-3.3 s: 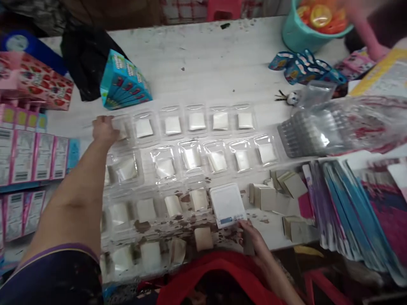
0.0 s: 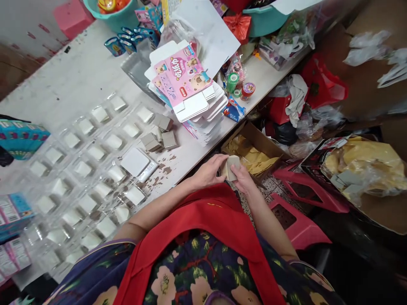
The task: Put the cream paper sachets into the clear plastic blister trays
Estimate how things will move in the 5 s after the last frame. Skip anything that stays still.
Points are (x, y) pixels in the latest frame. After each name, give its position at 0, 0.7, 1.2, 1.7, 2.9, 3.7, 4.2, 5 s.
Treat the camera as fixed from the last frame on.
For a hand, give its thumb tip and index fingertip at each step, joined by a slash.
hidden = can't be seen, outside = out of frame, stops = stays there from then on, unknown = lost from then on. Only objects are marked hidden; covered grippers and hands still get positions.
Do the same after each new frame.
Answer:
stack of cream paper sheets: (231, 168) (221, 193) (284, 200) (313, 191) (239, 184) (260, 179) (264, 180) (265, 180)
left hand: (224, 175)/(229, 156) (217, 180)/(221, 181) (250, 176)/(253, 179) (311, 180)/(309, 174) (237, 198)/(234, 167) (255, 188)/(248, 172) (257, 185)/(252, 173) (254, 178)/(248, 170)
right hand: (231, 164)/(230, 159) (223, 191)/(220, 192) (277, 203)/(271, 196) (299, 188)/(297, 187) (235, 180)/(227, 168) (253, 178)/(252, 164) (255, 179)/(254, 164) (260, 178)/(257, 164)

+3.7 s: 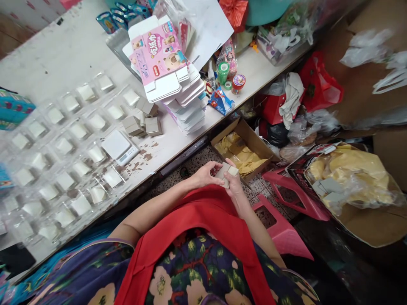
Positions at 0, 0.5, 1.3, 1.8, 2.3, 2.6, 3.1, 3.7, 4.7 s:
stack of cream paper sheets: (228, 174) (231, 175) (234, 175) (234, 175) (256, 184) (251, 176) (195, 161) (136, 159) (117, 156)
grey cardboard square: (222, 171) (226, 170) (224, 166) (227, 165) (242, 150) (250, 151) hidden hidden hidden
left hand: (224, 183)/(223, 167) (227, 180)/(226, 168) (227, 174)/(224, 165) (230, 173)/(226, 161) (241, 152)/(237, 147) (240, 159)/(242, 158) (190, 165)/(193, 162) (127, 167)/(134, 162) (110, 163)/(115, 164)
right hand: (223, 172)/(227, 159) (226, 174)/(230, 160) (232, 173)/(233, 160) (232, 176)/(234, 160) (259, 185)/(258, 171) (252, 176)/(252, 163) (192, 164)/(193, 149) (128, 162)/(139, 148) (108, 160)/(122, 145)

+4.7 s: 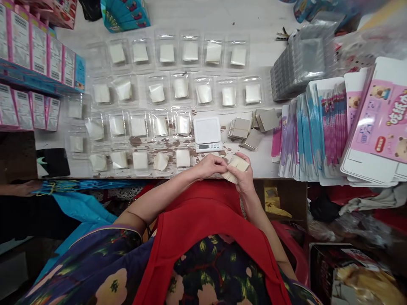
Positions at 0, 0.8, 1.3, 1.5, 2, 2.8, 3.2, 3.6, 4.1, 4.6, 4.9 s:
cream paper sachet: hidden (227, 159) (215, 138) (209, 131) stops
left hand: (227, 171)/(228, 172) (233, 162)/(231, 157) (214, 135)/(216, 134) (205, 128)/(207, 127) (227, 162)/(227, 159) (228, 171)/(227, 172) (229, 169)/(229, 170) (229, 166)/(226, 167) (226, 156)/(226, 157) (205, 127)/(205, 129) (206, 132)/(204, 124)
right hand: (228, 167)/(239, 154) (229, 167)/(238, 151) (239, 163)/(242, 150) (240, 165)/(241, 152) (233, 165)/(237, 153) (229, 168)/(234, 155) (232, 168)/(235, 154) (240, 166)/(239, 152) (232, 165)/(236, 152) (235, 166)/(238, 155) (235, 167)/(238, 157)

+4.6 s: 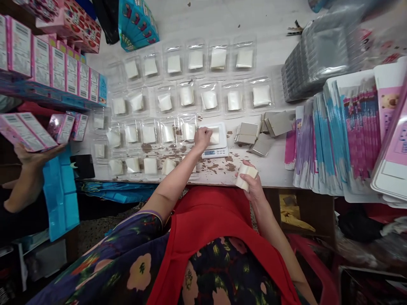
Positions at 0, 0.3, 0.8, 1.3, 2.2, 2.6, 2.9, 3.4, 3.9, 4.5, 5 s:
left hand: (210, 133)/(211, 134) (211, 138)/(209, 130) (235, 183)/(235, 181) (234, 180)/(234, 181) (230, 167)/(230, 166) (211, 133)/(212, 133) (209, 131)/(210, 129) (207, 156)/(209, 157) (206, 154)/(209, 152) (209, 134)/(213, 127) (210, 135)/(212, 135)
right hand: (240, 174)/(244, 162) (241, 175)/(245, 164) (235, 179)/(240, 165) (236, 178)/(241, 164) (235, 176)/(240, 160) (242, 177)/(245, 165) (243, 177)/(246, 166) (241, 178)/(242, 167) (237, 179)/(238, 170) (243, 176)/(244, 169) (240, 169)/(241, 164)

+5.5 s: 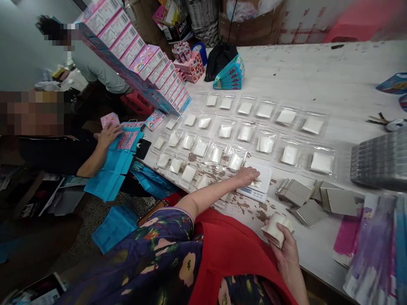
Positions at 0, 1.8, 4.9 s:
stack of cream paper sheets: (277, 229) (264, 189) hidden
cream paper sachet: (256, 180) (203, 94) (204, 97)
left hand: (254, 177)/(256, 179) (201, 97)/(200, 90) outside/(397, 151)
right hand: (277, 224)/(277, 219) (265, 184)/(265, 179) unknown

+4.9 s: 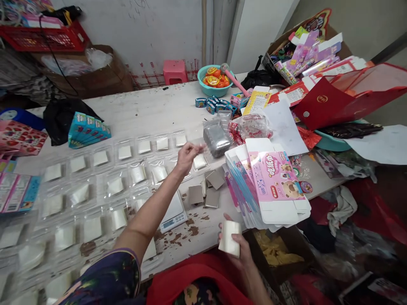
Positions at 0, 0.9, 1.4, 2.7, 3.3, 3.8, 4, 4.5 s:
stack of cream paper sheets: hidden (211, 237) (218, 218) (231, 228) (230, 229) stops
clear plastic blister tray: (199, 150) (187, 241) (206, 237) (179, 141) (181, 141) stops
left hand: (200, 148)/(197, 152) (192, 258)/(205, 225) (195, 282)/(203, 213) (179, 152)/(171, 147) (183, 146)/(181, 142) (229, 141)/(225, 139) (222, 147)/(223, 142) (223, 145)/(223, 144)

